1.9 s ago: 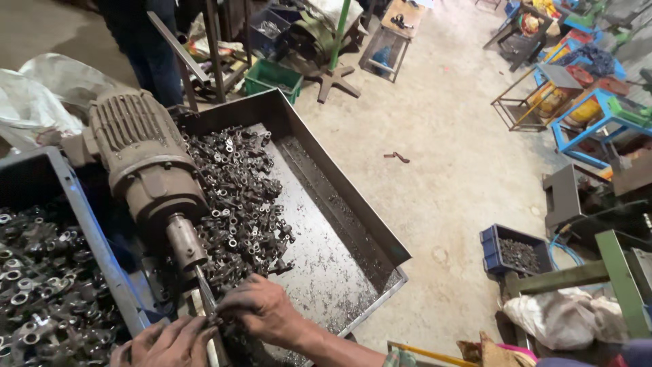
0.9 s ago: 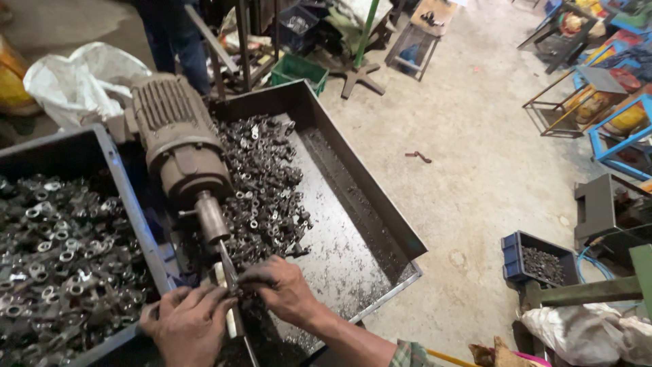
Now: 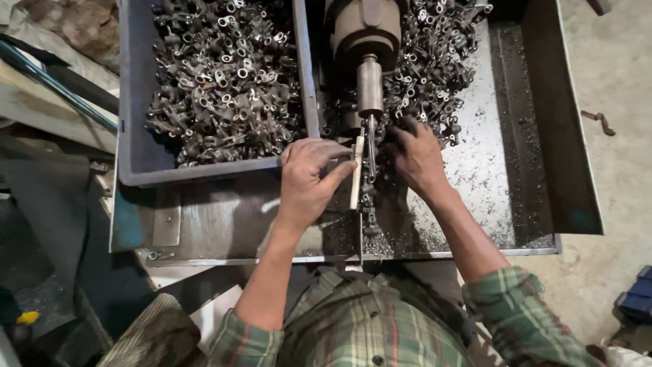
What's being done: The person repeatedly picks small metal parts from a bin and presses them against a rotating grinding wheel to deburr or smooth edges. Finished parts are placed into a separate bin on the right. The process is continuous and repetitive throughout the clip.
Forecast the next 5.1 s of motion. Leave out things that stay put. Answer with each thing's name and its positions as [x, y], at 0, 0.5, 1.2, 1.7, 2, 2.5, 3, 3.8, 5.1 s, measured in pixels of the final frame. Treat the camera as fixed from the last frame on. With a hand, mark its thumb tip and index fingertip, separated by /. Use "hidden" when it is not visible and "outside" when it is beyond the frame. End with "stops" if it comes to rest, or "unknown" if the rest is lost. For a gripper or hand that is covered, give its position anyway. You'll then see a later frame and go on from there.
small metal rocker arm: hidden [396, 149] [373, 184] [373, 178] [375, 176] [374, 170] [371, 164] hidden hidden
small metal rocker arm: hidden hidden hidden hidden hidden hidden hidden [430, 163] [373, 171]
left hand: [353, 167]/[346, 153] [355, 170]/[348, 157] [363, 196]/[359, 178] [361, 185]/[361, 175] [363, 181]/[362, 171] [361, 177]/[359, 165] [362, 173]/[360, 163] [345, 165]/[336, 148] [362, 177]/[365, 158]
right hand: [390, 146]/[392, 127] [390, 152]/[391, 143] [388, 182]/[387, 175] [386, 177]/[388, 168] [384, 170]/[387, 165] [383, 165]/[384, 161] [383, 160]/[383, 154] [437, 170]/[442, 166] [386, 163]/[381, 169]

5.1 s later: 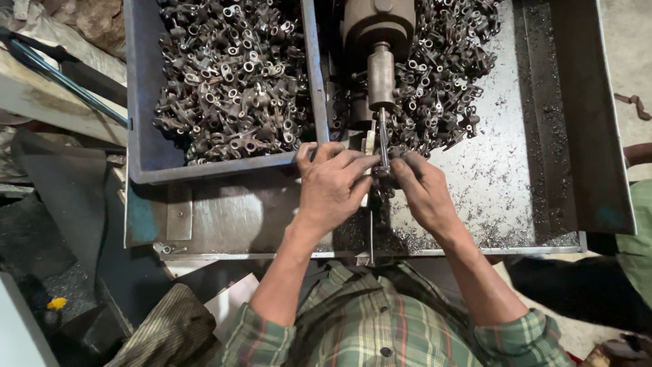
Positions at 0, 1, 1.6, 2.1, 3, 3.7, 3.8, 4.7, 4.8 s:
small metal rocker arm: [384, 171] [381, 166] [382, 161] [380, 188] hidden hidden hidden hidden hidden
small metal rocker arm: hidden hidden hidden hidden hidden hidden [435, 151] [383, 167] [384, 166]
left hand: [373, 178]/[376, 159] [367, 169]/[369, 152] [371, 169]/[370, 146] [367, 193]/[364, 181] [367, 171]/[362, 157] [369, 173]/[364, 163] stops
right hand: [398, 162]/[394, 168] [395, 155]/[382, 175] [396, 149]/[380, 167] [395, 181]/[380, 193] [429, 162]/[429, 166] [436, 148]/[434, 137] [430, 152]/[431, 137] [398, 173]/[397, 158] [399, 173]/[399, 156]

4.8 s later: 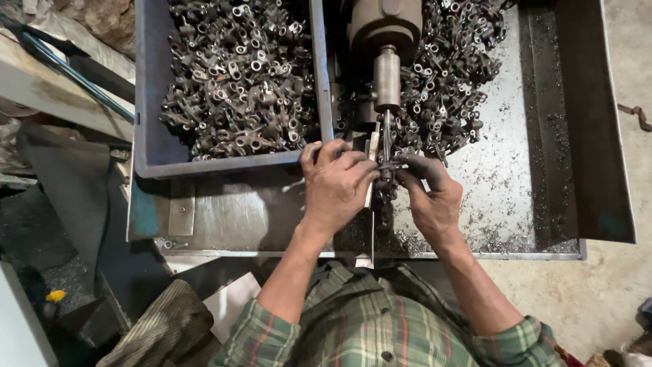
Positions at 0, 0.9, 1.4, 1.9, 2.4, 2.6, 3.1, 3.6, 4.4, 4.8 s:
small metal rocker arm: [388, 167] [385, 155] [386, 153] [384, 154] [275, 97] hidden hidden hidden hidden hidden
small metal rocker arm: hidden hidden hidden hidden [449, 164] [457, 158] [397, 184] [388, 168] [389, 153] [389, 149]
left hand: [375, 174]/[373, 165] [373, 162]/[374, 154] [374, 162]/[376, 157] [374, 162]/[375, 156] [293, 127]/[299, 120] [363, 156]/[360, 143] [383, 191]/[377, 171] [378, 175]/[377, 167] [374, 163]/[375, 158] [377, 161]/[376, 155]
right hand: [403, 174]/[404, 158] [397, 148]/[389, 162] [399, 140]/[380, 155] [397, 144]/[381, 163] [433, 166]/[454, 159] [446, 161]/[460, 147] [416, 184]/[417, 169] [403, 158]/[394, 168] [405, 130]/[380, 142] [403, 129]/[383, 148]

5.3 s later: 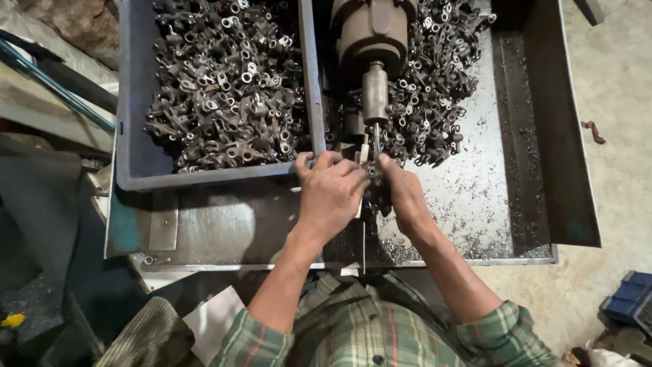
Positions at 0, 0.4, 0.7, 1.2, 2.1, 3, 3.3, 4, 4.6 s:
small metal rocker arm: [374, 173] [285, 112] hidden hidden hidden hidden hidden hidden hidden
small metal rocker arm: hidden hidden [391, 161] [379, 187] [373, 166] [376, 168] [371, 203] hidden hidden
small metal rocker arm: hidden hidden hidden hidden hidden hidden hidden [398, 187] [378, 190]
left hand: [367, 182]/[366, 178] [284, 145]/[293, 137] [367, 181]/[359, 166] [368, 195]/[364, 188] [362, 181]/[363, 178] [368, 175]/[366, 168] [363, 206]/[357, 201] [368, 188]/[355, 175] [369, 199]/[365, 187]
right hand: [388, 160]/[373, 187] [400, 170]/[409, 163] [400, 163]/[401, 159] [393, 190]/[392, 176] [381, 154]/[371, 183] [387, 143]/[371, 167] [391, 180]/[371, 215] [405, 195]/[409, 195] [395, 178]/[386, 189]

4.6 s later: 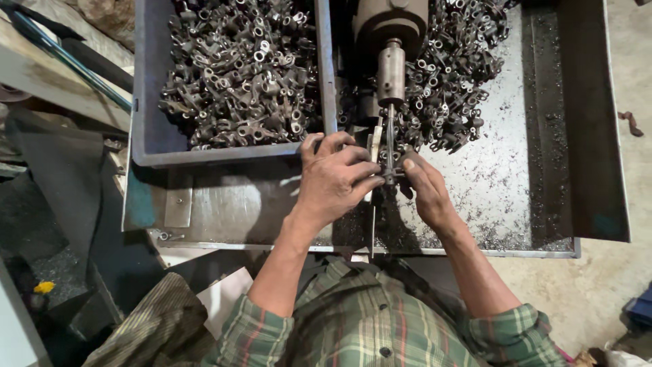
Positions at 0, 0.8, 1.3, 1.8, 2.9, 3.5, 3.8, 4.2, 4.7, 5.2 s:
small metal rocker arm: [390, 174] [387, 154] [387, 151] [387, 179] hidden hidden hidden hidden hidden hidden
small metal rocker arm: hidden hidden hidden hidden [396, 172] [390, 163] [388, 155] [390, 152] [390, 151] hidden
left hand: [380, 182]/[376, 171] [376, 164]/[377, 157] [377, 160]/[377, 150] [372, 183]/[370, 175] [385, 182]/[381, 170] [376, 169]/[377, 162] [374, 160]/[377, 155] [379, 157]/[382, 151] [382, 158]/[382, 152] [307, 128]/[332, 124]
right hand: [409, 162]/[399, 174] [398, 134]/[380, 157] [401, 129]/[378, 143] [411, 169]/[390, 193] [420, 161]/[409, 168] [406, 153]/[392, 169] [400, 131]/[394, 167] [402, 127]/[387, 148] [402, 126]/[385, 142] [403, 176]/[415, 170]

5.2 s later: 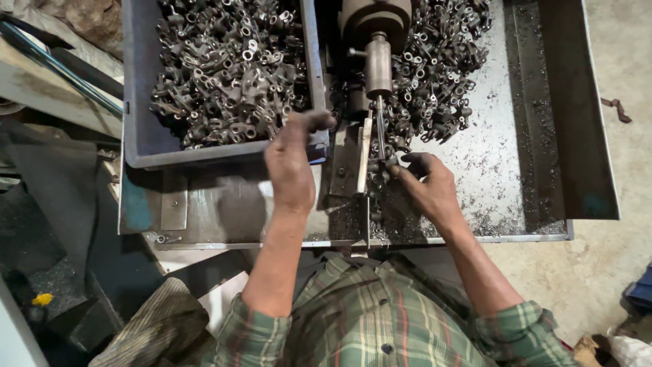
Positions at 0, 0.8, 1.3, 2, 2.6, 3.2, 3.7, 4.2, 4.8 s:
small metal rocker arm: [394, 166] [383, 168] [381, 158] [379, 149] [379, 146] [378, 173] hidden hidden hidden
small metal rocker arm: hidden hidden hidden hidden hidden hidden [401, 181] [382, 168] [379, 154]
left hand: [296, 122]/[322, 117] [377, 180]/[371, 164] [370, 163]/[369, 156] [366, 156]/[368, 152] [369, 151]/[371, 145] [363, 175]/[361, 170] [357, 156]/[349, 141] [372, 175]/[369, 165] [367, 161]/[369, 152]
right hand: [396, 169]/[407, 163] [399, 169]/[395, 153] [396, 161]/[391, 147] [388, 126]/[366, 145] [390, 122]/[371, 139] [416, 149]/[390, 175] [405, 186]/[412, 178] [395, 169]/[394, 154] [394, 158]/[394, 140]

